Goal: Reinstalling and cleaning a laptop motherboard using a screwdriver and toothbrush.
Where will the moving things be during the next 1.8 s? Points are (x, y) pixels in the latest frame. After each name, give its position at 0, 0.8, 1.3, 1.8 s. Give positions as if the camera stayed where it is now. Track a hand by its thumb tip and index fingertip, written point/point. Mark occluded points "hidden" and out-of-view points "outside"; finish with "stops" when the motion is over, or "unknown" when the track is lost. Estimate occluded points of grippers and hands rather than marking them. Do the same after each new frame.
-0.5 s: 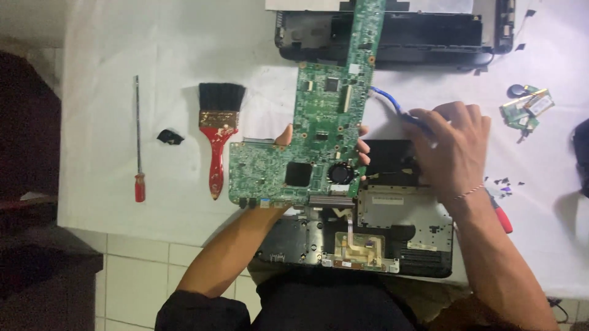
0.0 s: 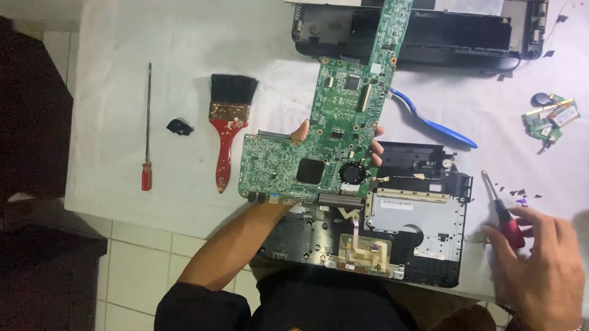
green laptop motherboard: (337, 136) (350, 139) hidden hidden
screwdriver with thick red and black handle: (502, 212) (462, 163) (439, 138) (415, 184)
left hand: (307, 122)/(382, 131) (324, 125)/(390, 136) unknown
right hand: (489, 232)/(517, 211) (460, 131)/(449, 144) (417, 145)/(422, 135) (387, 171)/(398, 176)

